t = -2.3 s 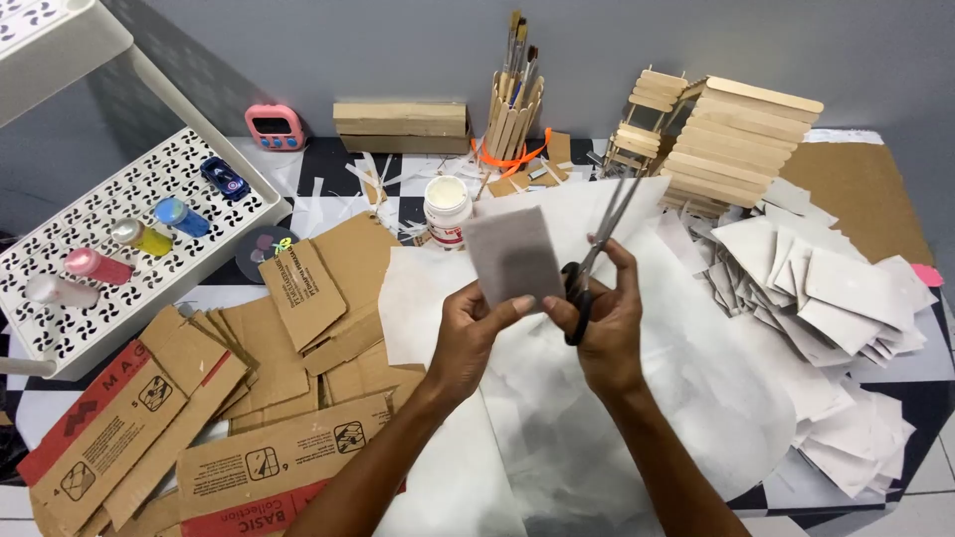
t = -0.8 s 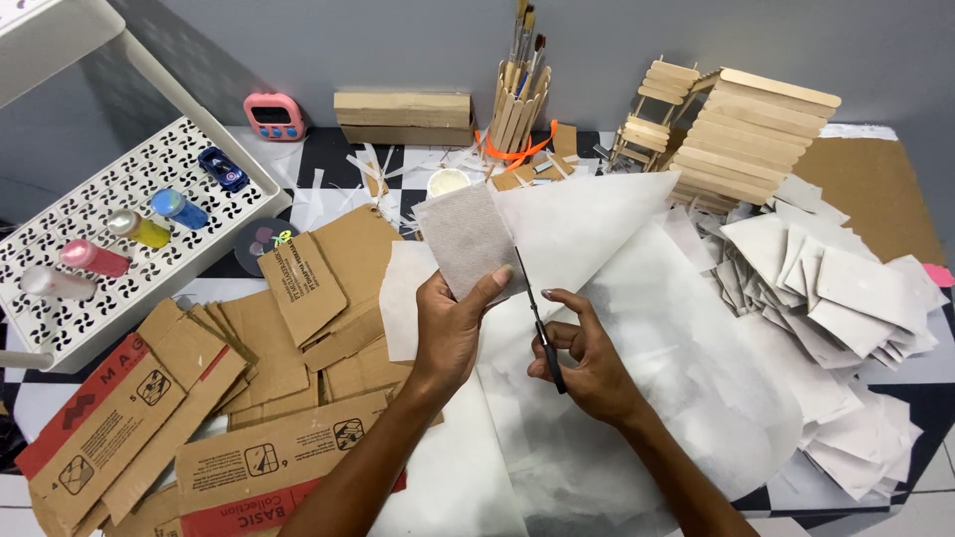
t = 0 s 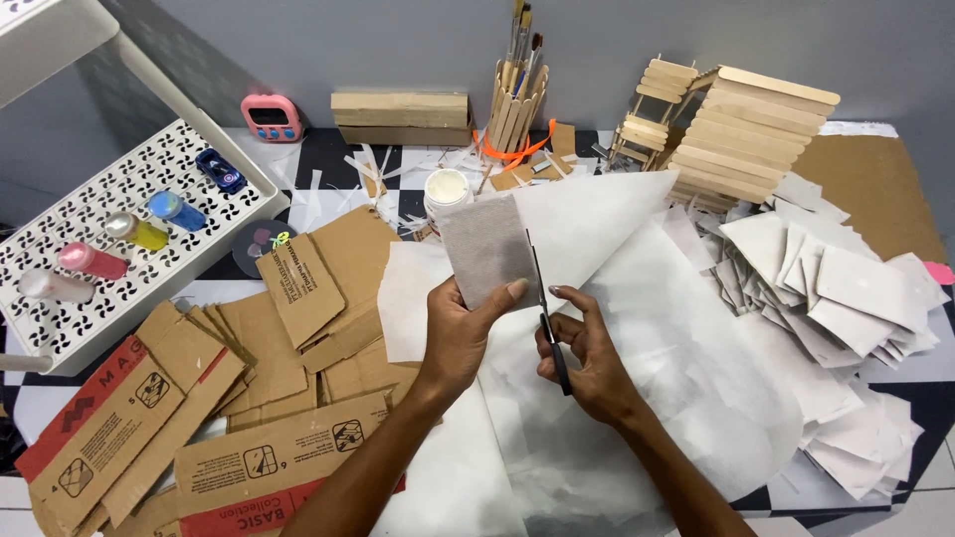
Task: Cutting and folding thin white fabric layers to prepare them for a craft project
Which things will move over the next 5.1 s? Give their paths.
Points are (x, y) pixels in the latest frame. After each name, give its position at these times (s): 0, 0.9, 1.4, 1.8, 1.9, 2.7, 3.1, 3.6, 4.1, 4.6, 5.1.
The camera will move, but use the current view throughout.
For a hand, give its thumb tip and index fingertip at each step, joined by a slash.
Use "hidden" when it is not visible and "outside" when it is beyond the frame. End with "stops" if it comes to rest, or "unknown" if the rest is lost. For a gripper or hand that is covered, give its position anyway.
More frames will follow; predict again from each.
small fabric-covered cardboard rectangle: (489, 254) (498, 258) (509, 263) (547, 292) (552, 297) (496, 240) (490, 239) (500, 244) (500, 243) (510, 251) (519, 259)
black-handled scissors: (546, 318) (555, 324) (558, 312) (643, 255) (651, 245) (601, 256) (584, 316) (584, 313) (585, 312) (590, 308) (596, 302)
left hand: (523, 285)/(516, 273) (533, 291)/(526, 283) (540, 301)/(533, 295) (551, 332)/(543, 327) (552, 339)/(546, 332) (527, 264)/(519, 249) (524, 258)/(514, 229) (535, 265)/(518, 222) (533, 264)/(514, 221) (544, 276)/(521, 226) (547, 286)/(527, 237)
right hand: (534, 365)/(550, 289) (543, 367)/(554, 292) (539, 353)/(565, 292) (588, 296)/(645, 241) (594, 279)/(661, 221) (551, 281)/(610, 230) (551, 359)/(575, 272) (551, 361)/(578, 276) (555, 358)/(575, 286) (553, 353)/(585, 280) (559, 342)/(593, 278)

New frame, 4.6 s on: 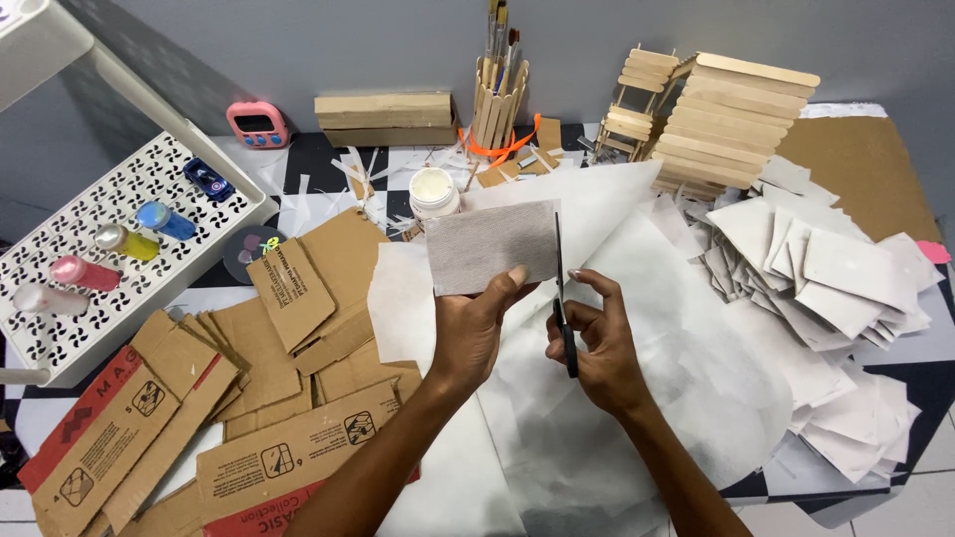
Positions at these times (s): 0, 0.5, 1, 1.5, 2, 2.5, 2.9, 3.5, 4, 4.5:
small fabric-covered cardboard rectangle: (492, 248) (502, 255) (451, 220) (380, 191) (315, 194) (337, 182) (319, 178) (457, 209) (425, 206) (390, 203)
black-handled scissors: (563, 300) (568, 294) (581, 306) (609, 306) (584, 307) (597, 323) (597, 323) hidden hidden hidden
thin white fabric sheet with notched corner: (570, 236) (570, 236) (570, 236) (570, 236) (570, 236) (492, 255) (603, 224) (586, 306) (484, 314) (570, 321)
left hand: (526, 271)/(502, 222) (530, 281)/(509, 233) (491, 247)/(472, 245) (404, 221)/(388, 207) (322, 232)/(314, 213) (349, 217)/(339, 191) (332, 212)/(328, 195) (446, 236)/(452, 215) (416, 223)/(438, 190) (367, 216)/(367, 182)
right hand: (540, 347)/(571, 273) (545, 336)/(578, 272) (599, 345)/(596, 288) (632, 343)/(634, 303) (651, 346)/(611, 309) (466, 317)/(442, 293) (642, 217)/(703, 166) (614, 227)/(660, 172) (566, 257)/(602, 209) (639, 255)/(677, 193)

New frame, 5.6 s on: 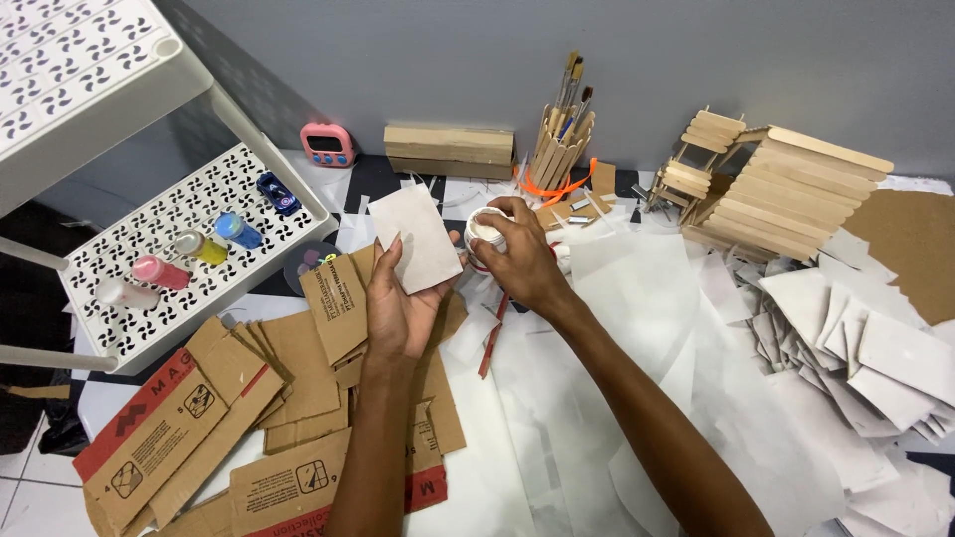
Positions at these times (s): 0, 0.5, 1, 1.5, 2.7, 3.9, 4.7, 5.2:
small fabric-covered cardboard rectangle: (415, 239) (417, 240) (477, 265) (496, 270) (505, 273) (520, 283) (521, 284) (498, 271)
left hand: (402, 242)/(398, 220) (407, 244)/(403, 218) (488, 272)/(475, 241) (505, 277)/(495, 253) (516, 282)/(507, 260) (527, 293)/(524, 266) (527, 298)/(525, 266) (509, 277)/(502, 262)
right hand: (476, 243)/(477, 223) (477, 244)/(476, 227) (540, 257)/(537, 221) (552, 266)/(537, 236) (554, 271)/(544, 241) (554, 274)/(525, 250) (551, 280)/(527, 253) (563, 278)/(553, 252)

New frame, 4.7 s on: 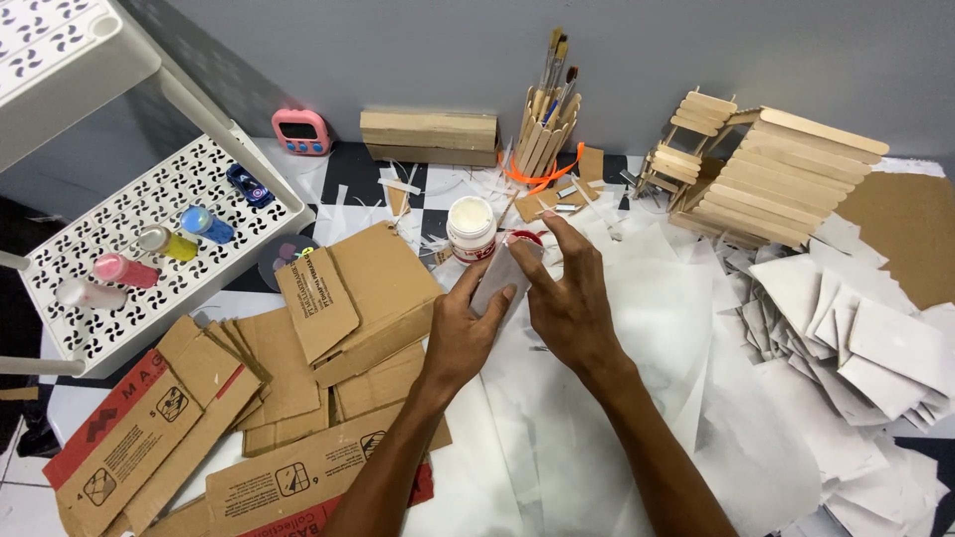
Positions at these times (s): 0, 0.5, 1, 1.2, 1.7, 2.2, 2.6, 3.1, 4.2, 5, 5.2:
small fabric-covered cardboard rectangle: (504, 279) (480, 266) (435, 254) (433, 256) (433, 263) (429, 262) (450, 244) (439, 240) (432, 244) (461, 252) (484, 261)
left hand: (511, 293)/(508, 259) (491, 272)/(484, 256) (456, 250)/(433, 249) (457, 252)/(431, 252) (466, 254)/(436, 259) (456, 254)/(436, 260) (458, 252)/(463, 254) (460, 258)/(461, 262) (465, 260)/(462, 262) (481, 269)/(476, 269) (505, 292)/(497, 295)
right hand: (536, 272)/(511, 245) (548, 271)/(538, 244) (525, 292)/(491, 288) (529, 286)/(493, 281) (540, 280)/(499, 274) (542, 278)/(515, 268) (528, 298)/(515, 267) (515, 295)/(490, 277) (541, 279)/(502, 258) (537, 282)/(517, 261) (550, 277)/(524, 248)

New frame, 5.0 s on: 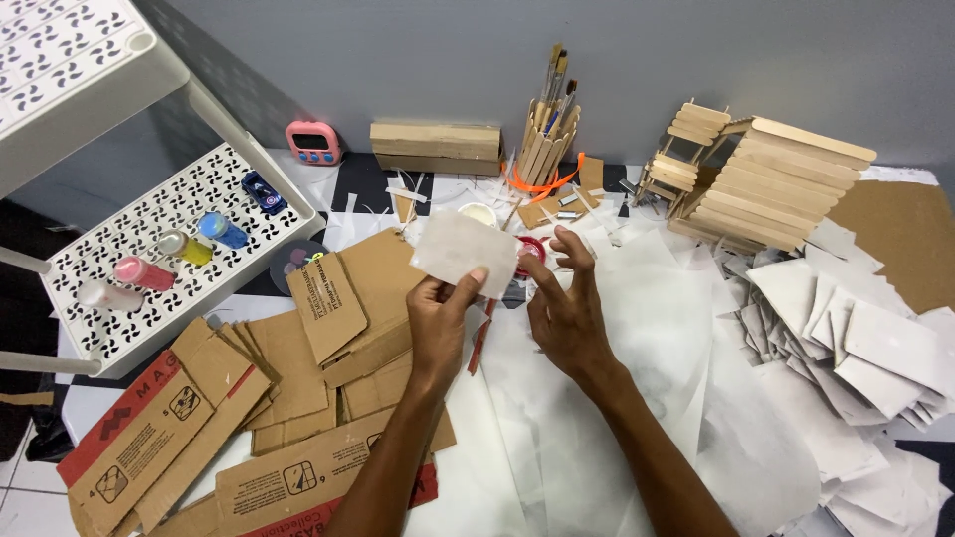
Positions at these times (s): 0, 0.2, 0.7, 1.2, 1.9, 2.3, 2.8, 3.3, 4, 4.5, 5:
small fabric-covered cardboard rectangle: (466, 254) (488, 263) (489, 260) (494, 256) (494, 256) (493, 258) (508, 260) (499, 266) (497, 265) (462, 255) (447, 250)
left hand: (485, 270)/(480, 271) (508, 293)/(500, 295) (503, 279)/(491, 279) (503, 288)/(494, 286) (506, 285)/(496, 291) (504, 285)/(496, 289) (511, 291)/(505, 300) (499, 283)/(501, 260) (495, 286)/(495, 254) (472, 266)/(472, 269) (453, 258)/(451, 253)
right hand: (539, 284)/(520, 262) (551, 279)/(526, 251) (547, 286)/(507, 267) (545, 281)/(497, 269) (541, 287)/(502, 271) (553, 282)/(515, 262) (552, 292)/(495, 271) (551, 288)/(489, 268) (549, 292)/(495, 266) (620, 232)/(646, 192) (576, 384)/(554, 320)

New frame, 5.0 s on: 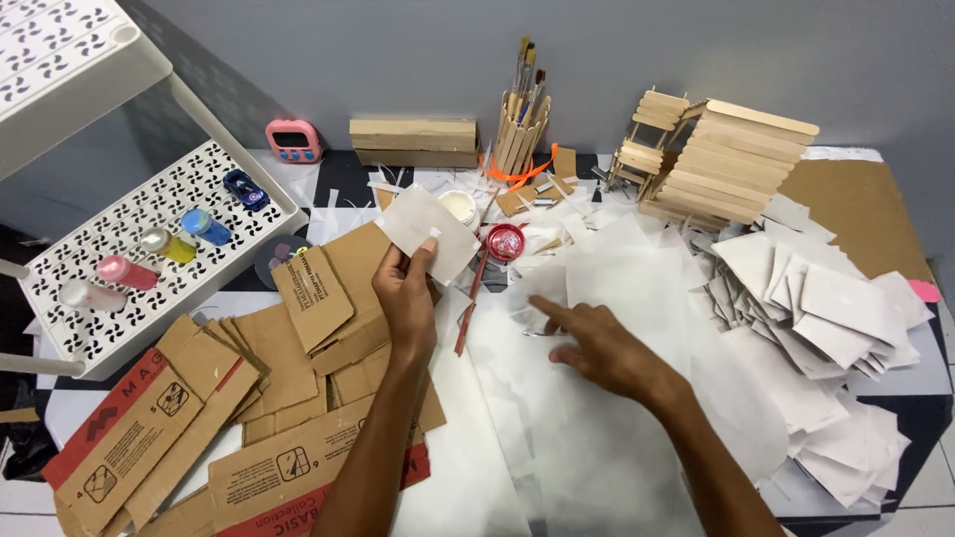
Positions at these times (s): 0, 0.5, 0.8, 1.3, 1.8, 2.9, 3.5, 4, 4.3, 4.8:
small fabric-covered cardboard rectangle: (428, 233) (425, 237) (441, 242) (489, 258) (513, 269) (515, 281) (522, 284) (537, 292) (536, 299) (531, 304)
thin white fabric sheet with notched corner: (612, 395) (659, 401) (621, 405) (610, 408) (577, 400) (563, 390) (558, 392) (579, 395) (574, 397) (556, 406)
left hand: (434, 240)/(432, 235) (427, 243)/(421, 231) (444, 245)/(436, 230) (482, 264)/(486, 248) (492, 261)/(503, 235) (490, 268)/(499, 269) (493, 254)/(513, 270) (512, 260)/(522, 254) (515, 269)/(520, 256) (513, 271)/(518, 262)
right hand: (557, 357)/(534, 298) (604, 364)/(573, 311) (626, 299)/(653, 235) (614, 288)/(614, 230) (559, 266)/(581, 206) (542, 244)/(550, 188) (535, 251)/(542, 180) (552, 253)/(558, 167) (554, 258)/(560, 162) (562, 266)/(560, 174)

